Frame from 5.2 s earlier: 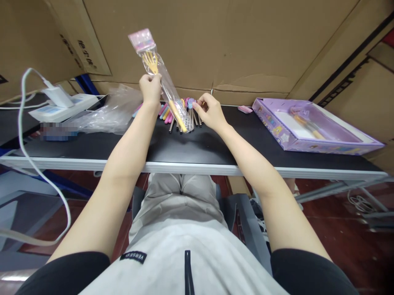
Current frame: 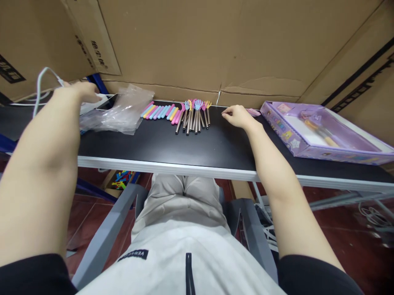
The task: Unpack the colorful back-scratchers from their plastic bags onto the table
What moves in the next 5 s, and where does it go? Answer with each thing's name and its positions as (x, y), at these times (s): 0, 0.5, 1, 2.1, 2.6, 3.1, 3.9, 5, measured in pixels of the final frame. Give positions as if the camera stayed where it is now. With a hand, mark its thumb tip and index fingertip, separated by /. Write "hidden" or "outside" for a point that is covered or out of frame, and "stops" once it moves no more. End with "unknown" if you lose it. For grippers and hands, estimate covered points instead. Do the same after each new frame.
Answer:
blue-claw telescopic back-scratcher: (197, 117) (197, 117) (197, 117) (197, 117) (196, 116) (195, 113) (225, 103) (217, 103)
light blue handle grip: hidden hidden hidden hidden hidden (183, 96) (190, 112) (196, 111)
right hand: (222, 116)/(218, 116) (218, 120)/(214, 120) (217, 121)/(214, 121) (204, 115)/(203, 117) (193, 119)/(196, 117) (193, 113)/(197, 111) (216, 103)/(218, 105) (206, 101)/(210, 106)

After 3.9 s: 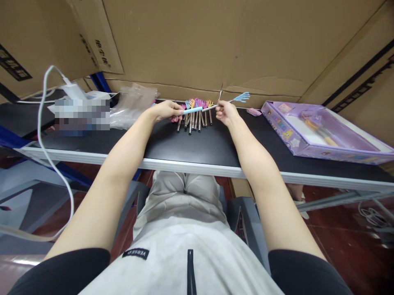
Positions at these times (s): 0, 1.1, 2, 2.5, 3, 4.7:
blue-claw telescopic back-scratcher: (227, 102) (219, 102) (213, 103) (212, 99) (225, 112) (224, 118)
light blue handle grip: (192, 111) (198, 110) (198, 108) (202, 106) (221, 124) (224, 126)
left hand: (185, 115)/(184, 118) (192, 112)/(189, 115) (192, 108)/(192, 114) unknown
right hand: (218, 102)/(220, 104) (208, 100)/(212, 105) (209, 91)/(216, 104) (203, 94)/(211, 104) (220, 111)/(221, 113) (230, 116)/(230, 117)

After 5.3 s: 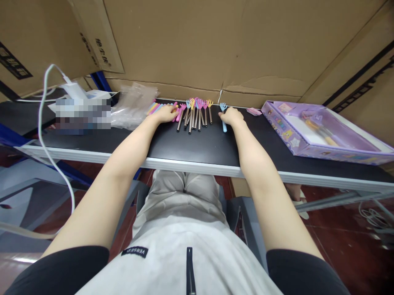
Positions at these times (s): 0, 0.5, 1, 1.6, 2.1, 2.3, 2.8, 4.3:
blue-claw telescopic back-scratcher: (223, 117) (223, 106) (209, 97) (210, 98) (216, 96) (214, 93) (209, 92) (220, 94)
light blue handle grip: (225, 127) (222, 120) (195, 109) (193, 106) (182, 102) (180, 102) (188, 99) (184, 103)
left hand: (181, 111)/(175, 115) (182, 105)/(184, 104) (199, 112)/(196, 114) (196, 107)/(192, 111) (183, 103)/(177, 107) (185, 105)/(180, 108) (189, 101)/(184, 106) (188, 105)/(183, 109)
right hand: (219, 115)/(226, 113) (222, 106)/(221, 108) (196, 93)/(203, 99) (220, 79)/(218, 94) (247, 75)/(249, 93) (227, 76)/(231, 92) (229, 73)/(225, 90) (247, 70)/(236, 88)

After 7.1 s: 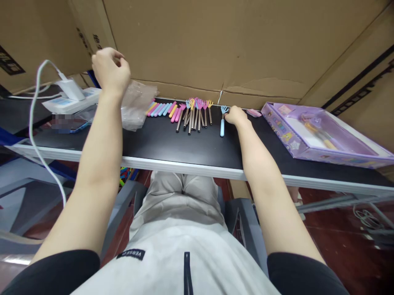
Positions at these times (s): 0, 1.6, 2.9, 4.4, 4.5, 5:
right hand: (226, 117)/(225, 116) (191, 108)/(190, 90) (192, 110)/(192, 107) (199, 106)/(200, 103) stops

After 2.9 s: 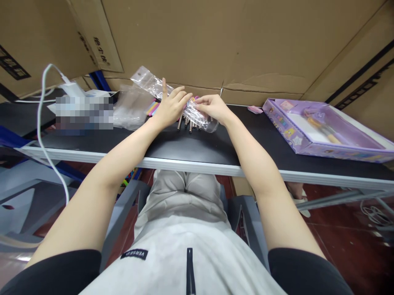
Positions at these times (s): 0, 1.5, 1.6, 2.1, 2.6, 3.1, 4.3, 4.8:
blue-claw telescopic back-scratcher: hidden hidden hidden hidden hidden hidden (229, 116) (217, 103)
light blue handle grip: hidden hidden hidden hidden hidden hidden (239, 124) (232, 105)
long clear plastic bag: (175, 100) (174, 98) (175, 98) (181, 103) (176, 106) (170, 110) (167, 110) (163, 109)
left hand: (187, 105)/(195, 95) (173, 105)/(174, 93) (172, 104)/(173, 93) (189, 108)/(193, 97) (187, 109)/(191, 104) (195, 119)/(193, 110) (179, 114)/(180, 114) (176, 114)/(177, 115)
right hand: (193, 108)/(192, 106) (199, 104)/(201, 101) (200, 103)/(201, 100) (202, 104)/(202, 102) (196, 107)/(202, 108) (197, 111)/(200, 112) (230, 121)/(233, 115) (225, 109)/(227, 106)

